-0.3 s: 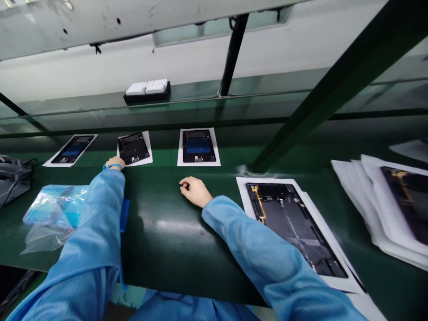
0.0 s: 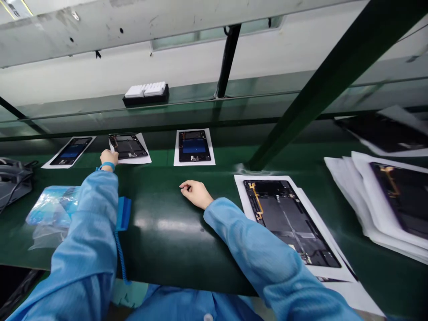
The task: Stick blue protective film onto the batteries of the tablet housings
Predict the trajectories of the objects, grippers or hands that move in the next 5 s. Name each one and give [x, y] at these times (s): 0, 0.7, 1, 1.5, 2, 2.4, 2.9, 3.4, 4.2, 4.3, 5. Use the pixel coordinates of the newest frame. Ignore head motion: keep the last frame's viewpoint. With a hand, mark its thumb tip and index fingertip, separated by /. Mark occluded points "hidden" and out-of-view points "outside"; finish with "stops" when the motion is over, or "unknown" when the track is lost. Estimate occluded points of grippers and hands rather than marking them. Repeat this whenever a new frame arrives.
black tablet housing on white foam sheet: [128, 146] [163, 204] [183, 208] [189, 210] [192, 210] stops
blue protective film: hidden hidden [122, 211] [115, 212] [147, 241] [147, 232] [107, 192] [112, 219] [166, 250] [166, 253] [193, 212]
pale blue film backing sheet: hidden hidden hidden hidden hidden [157, 232] outside hidden hidden hidden hidden
left hand: [119, 151]/[114, 152] [141, 219]/[135, 223] [128, 208]/[118, 209] [111, 207]/[106, 215] [154, 239]/[146, 247] [145, 229]/[136, 238] [88, 203]/[83, 211] [98, 228]/[91, 238] [168, 260]/[167, 254] [163, 255]/[165, 248] [175, 225]/[162, 227]
right hand: [183, 190]/[180, 189] [178, 197]/[178, 204] [194, 204]/[197, 209] [192, 213]/[194, 206] [147, 256]/[148, 231] [161, 239]/[165, 241] outside unknown

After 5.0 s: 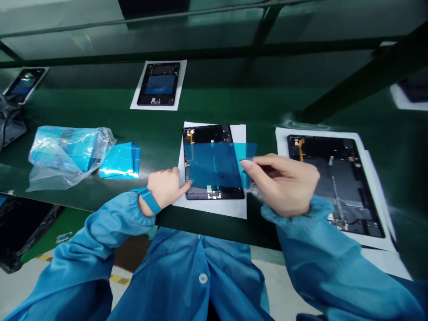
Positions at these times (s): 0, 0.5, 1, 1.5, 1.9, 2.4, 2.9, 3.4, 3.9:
blue protective film: [219, 165] [212, 159] [210, 164] [213, 167] stops
left hand: [189, 179]/[173, 179] [178, 181]/[173, 187] [185, 174]/[184, 177] [185, 179]/[182, 182] [186, 180]/[182, 183] [186, 179]/[182, 182] [185, 180]/[182, 183] [185, 179]/[182, 183] [184, 176]/[186, 174]
right hand: [242, 161]/[243, 165] [232, 154]/[233, 155] [223, 161]/[228, 164] [225, 166]/[231, 166] [225, 167]/[231, 167] [225, 168]/[231, 168] [223, 166]/[229, 167] [222, 166]/[228, 166] [222, 165]/[226, 159]

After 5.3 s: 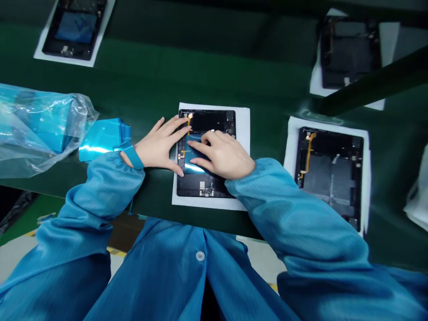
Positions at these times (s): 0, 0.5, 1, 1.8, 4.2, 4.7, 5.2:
black tablet housing on white foam sheet: [207, 153] [207, 153] [207, 153] [207, 154] [162, 26] stops
black tablet housing on white foam sheet: [351, 54] [351, 54] [351, 54] [351, 54] hidden [269, 48] [222, 140]
left hand: [183, 174]/[192, 127] [185, 174]/[193, 128] [184, 174]/[192, 128] [199, 135]/[199, 99] [182, 128]/[185, 119] [176, 101]/[178, 97] [189, 113]/[193, 131]
right hand: [192, 160]/[190, 141] [197, 173]/[198, 146] [200, 195]/[197, 165] [244, 172]/[239, 155] unknown

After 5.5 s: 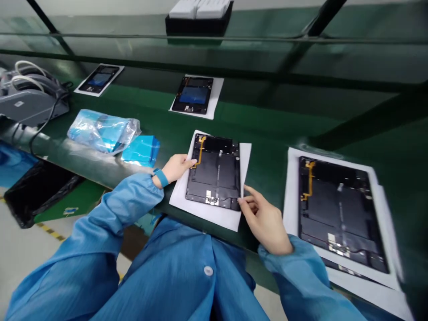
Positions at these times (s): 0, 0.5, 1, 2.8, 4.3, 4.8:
blue protective film: hidden [144, 148] [141, 148] [145, 143] [204, 184] [217, 167]
left hand: [199, 161]/[189, 169] [150, 146]/[142, 150] [138, 148]/[135, 153] [128, 148]/[125, 153] [195, 185]/[198, 183] [196, 153]/[195, 151]
right hand: [239, 199]/[241, 187] [240, 202]/[241, 189] [228, 203]/[230, 191] [142, 206]/[142, 207] [217, 196]/[208, 186] [232, 167]/[235, 171]

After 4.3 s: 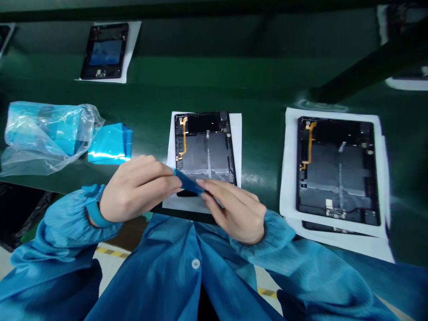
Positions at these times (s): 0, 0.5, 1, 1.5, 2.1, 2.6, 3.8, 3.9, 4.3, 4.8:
blue protective film: [189, 183] [206, 153] [216, 156] [217, 158] [217, 159] [217, 159] [215, 159] stops
left hand: [177, 187]/[181, 186] [173, 142]/[172, 138] [182, 166]/[181, 169] stops
right hand: [207, 193]/[194, 185] [221, 150]/[225, 152] [230, 151]/[233, 151] [229, 155]/[234, 152] [228, 155]/[232, 152] [228, 155]/[232, 152] [227, 153]/[231, 152] stops

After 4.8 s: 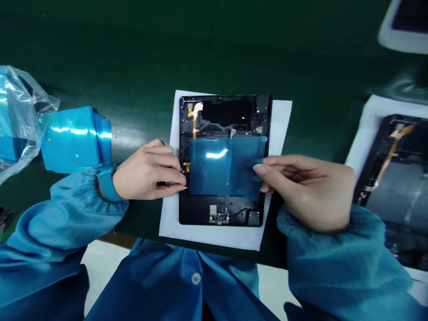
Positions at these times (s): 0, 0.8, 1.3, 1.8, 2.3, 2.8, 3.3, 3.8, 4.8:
black tablet housing on white foam sheet: [224, 160] [224, 160] [224, 160] [224, 160] [224, 160] [224, 160] [224, 160] [224, 160] [207, 168]
left hand: [185, 184]/[183, 184] [216, 174]/[227, 163] [199, 178]/[207, 126] [188, 187]/[195, 111] [190, 186]/[193, 106] [190, 188]/[195, 107] [190, 187]/[195, 108] [189, 185]/[191, 104] [219, 96]/[219, 90]
right hand: [252, 169]/[258, 162] [274, 153]/[269, 157] [239, 180]/[232, 169] [192, 175]/[196, 137] [207, 177]/[217, 139] [201, 206]/[204, 166] [197, 227]/[201, 188] [228, 190]/[239, 158] [258, 180]/[263, 154]

